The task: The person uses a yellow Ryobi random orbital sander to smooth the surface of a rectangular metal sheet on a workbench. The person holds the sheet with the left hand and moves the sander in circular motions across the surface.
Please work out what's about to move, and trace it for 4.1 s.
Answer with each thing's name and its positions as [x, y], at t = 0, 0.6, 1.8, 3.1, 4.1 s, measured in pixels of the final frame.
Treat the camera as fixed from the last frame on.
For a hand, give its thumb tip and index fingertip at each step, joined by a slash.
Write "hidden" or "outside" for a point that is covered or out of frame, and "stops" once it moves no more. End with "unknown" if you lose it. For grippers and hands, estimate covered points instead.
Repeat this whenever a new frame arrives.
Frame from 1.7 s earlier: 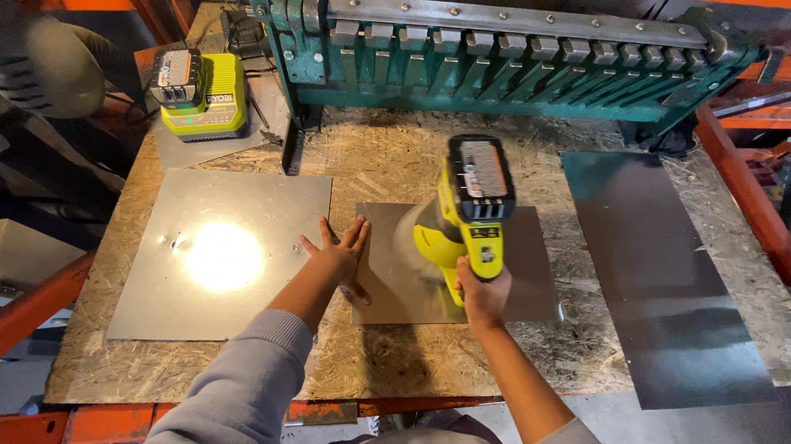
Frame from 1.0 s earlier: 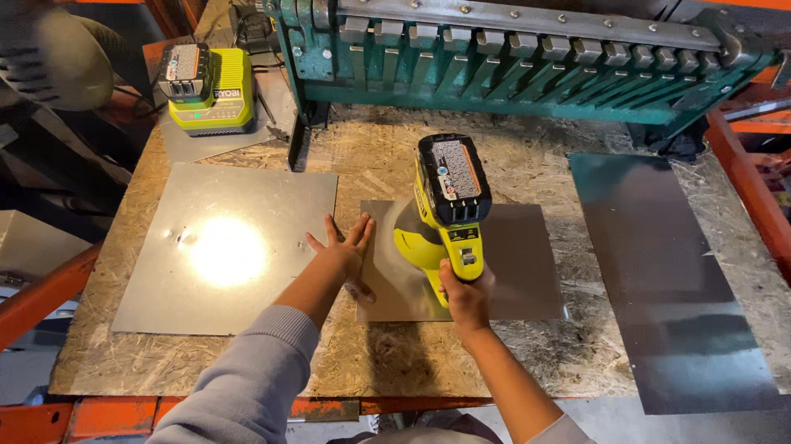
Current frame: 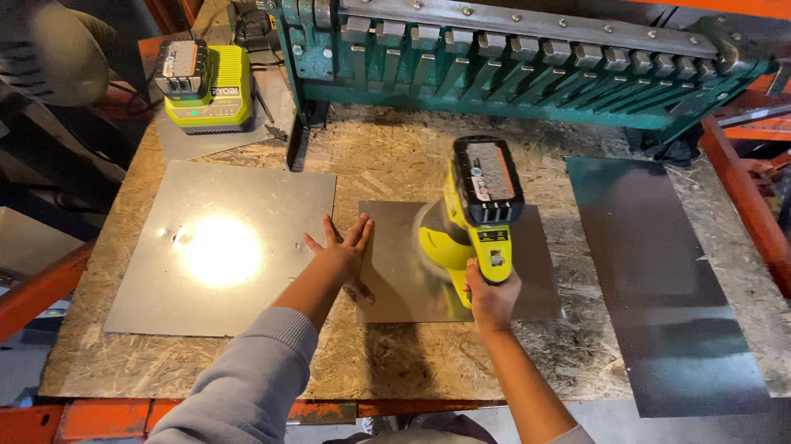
yellow Ryobi orbital sander: [471, 223] [532, 214] [543, 237] [462, 246] [443, 262]
right hand: [467, 261]/[472, 268] [526, 245]/[527, 249] [535, 273]/[536, 280] [460, 290]/[466, 296] [449, 317]/[454, 335]

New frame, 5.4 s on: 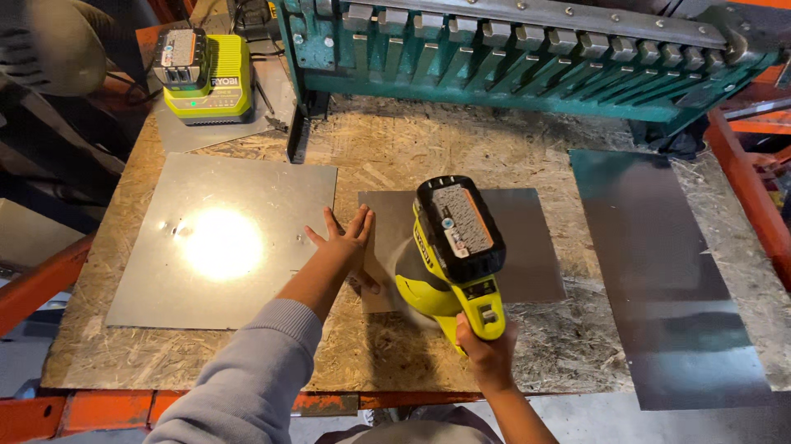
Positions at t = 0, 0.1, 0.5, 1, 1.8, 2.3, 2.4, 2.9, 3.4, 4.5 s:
yellow Ryobi orbital sander: [447, 264] [452, 267] [481, 266] [465, 270] [489, 273] [526, 267] [525, 269] [555, 268] [563, 262] [565, 213]
left hand: [379, 296]/[372, 213] [380, 294]/[373, 212] [381, 296]/[373, 212] [382, 296]/[374, 212] [382, 295]/[373, 213] [384, 294]/[375, 212] [383, 294]/[375, 213] [382, 295]/[374, 212] [383, 293]/[375, 212] [369, 252]/[374, 217]
right hand: [460, 320]/[464, 336] [462, 322]/[465, 333] [485, 319]/[486, 320] [475, 326]/[478, 335] [500, 324]/[499, 330] [534, 313]/[533, 315] [533, 314]/[534, 327] [557, 319]/[560, 317] [565, 308]/[567, 307] [571, 245]/[572, 249]

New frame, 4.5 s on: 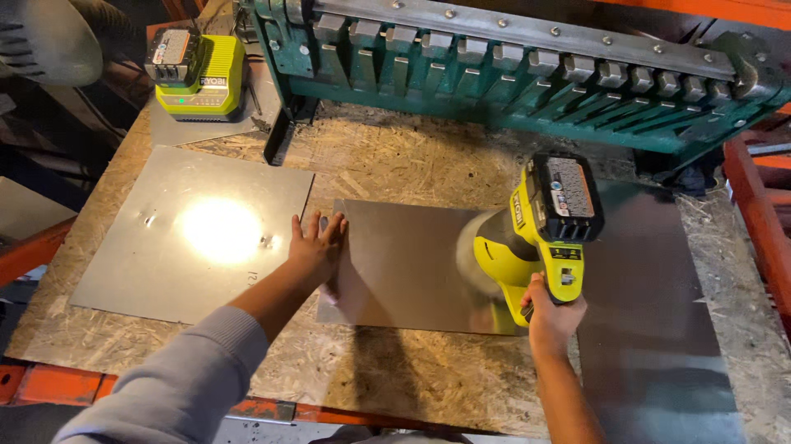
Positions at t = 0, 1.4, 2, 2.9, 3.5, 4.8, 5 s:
yellow Ryobi orbital sander: [531, 242] [430, 263] [402, 215] [392, 199] [391, 241] [443, 201] [478, 207]
left hand: [333, 260]/[343, 225] [397, 323]/[348, 274] [399, 328]/[347, 275] [397, 329]/[347, 276] [397, 330]/[337, 275] stops
right hand: [535, 277]/[535, 281] [452, 312]/[458, 317] [423, 253]/[431, 272] [411, 224]/[405, 214] [412, 267]/[407, 279] [456, 211]/[452, 223] [493, 221]/[486, 235]

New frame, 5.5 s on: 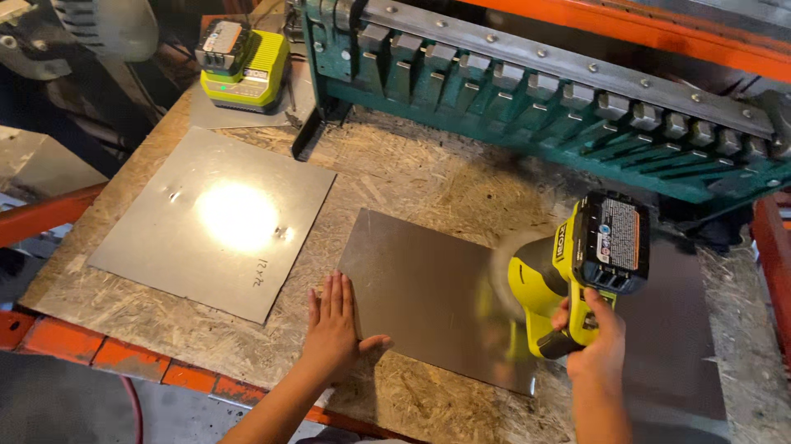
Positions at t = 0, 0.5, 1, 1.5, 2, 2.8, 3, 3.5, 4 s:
yellow Ryobi orbital sander: [571, 274] [523, 265] [439, 238] [390, 230] [403, 255] [373, 265] [371, 275] [359, 300] [420, 316]
small dark rectangular metal sheet: [442, 297] [437, 299] [413, 292] [403, 291] [400, 291] [400, 291] [400, 291] [400, 291] [407, 293]
left hand: [390, 340]/[345, 277] [391, 342]/[343, 280] [342, 384]/[330, 315] [330, 400]/[325, 324] [283, 316]/[282, 314] [281, 330]/[291, 297] [283, 316]/[289, 285] [288, 313]/[310, 267] [328, 314]/[336, 273]
right hand: [588, 291]/[575, 294] [541, 283]/[531, 292] [455, 257]/[447, 267] [400, 253]/[396, 266] [412, 283]/[403, 298] [380, 299]/[368, 313] [379, 312]/[366, 326] [366, 344]/[358, 353] [422, 359]/[412, 364]

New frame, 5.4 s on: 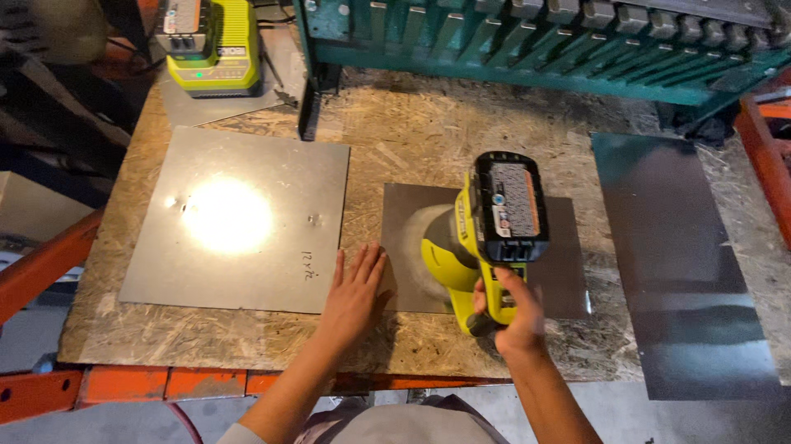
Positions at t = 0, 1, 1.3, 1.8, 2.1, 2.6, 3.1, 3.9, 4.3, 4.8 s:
yellow Ryobi orbital sander: [483, 242] [544, 237] [581, 239] [528, 227] [469, 210] [473, 203] [466, 198] [448, 220] [436, 247] [479, 234]
left hand: [393, 294]/[385, 255] [412, 345]/[405, 301] [415, 345]/[405, 301] [434, 347]/[424, 296] [453, 358]/[445, 303] [455, 351]/[440, 302] [446, 344]/[434, 301] [416, 337]/[390, 300] [393, 316]/[360, 273] [402, 326]/[383, 279]
right hand: [499, 272]/[484, 285] [564, 263]/[551, 268] [598, 261]/[586, 263] [549, 248]/[538, 253] [488, 234]/[477, 243] [492, 225]/[477, 243] [485, 220]/[474, 235] [467, 247]/[453, 265] [462, 281]/[444, 297] [495, 266]/[482, 278]

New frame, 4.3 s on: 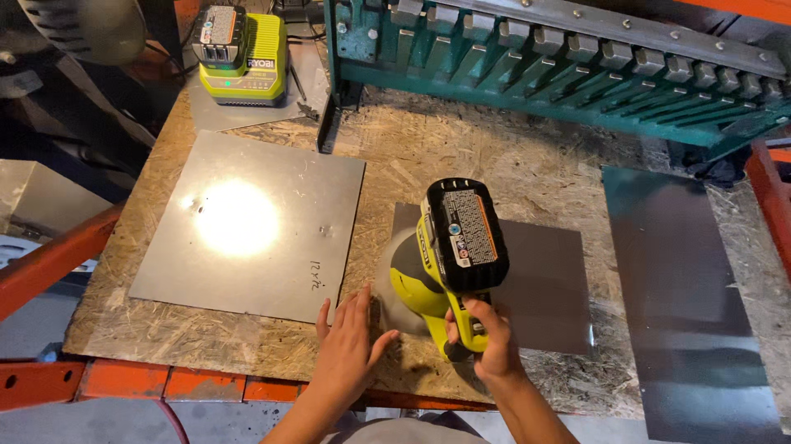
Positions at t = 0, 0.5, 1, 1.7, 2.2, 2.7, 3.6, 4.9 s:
yellow Ryobi orbital sander: [446, 266] [489, 257] [562, 266] [496, 253] [512, 248] [488, 242] [491, 274] [620, 293]
left hand: [397, 332]/[369, 286] [405, 343]/[391, 294] [406, 334]/[399, 288] [397, 326]/[396, 269] [406, 319]/[411, 240] [395, 335]/[396, 269] [408, 300]/[408, 238] [484, 220]/[471, 196]
right hand: [469, 303]/[451, 317] [503, 290]/[489, 301] [578, 293]/[569, 297] [517, 284]/[493, 297] [530, 281]/[503, 291] [505, 273]/[487, 286] [509, 314]/[494, 322] [644, 328]/[620, 333]

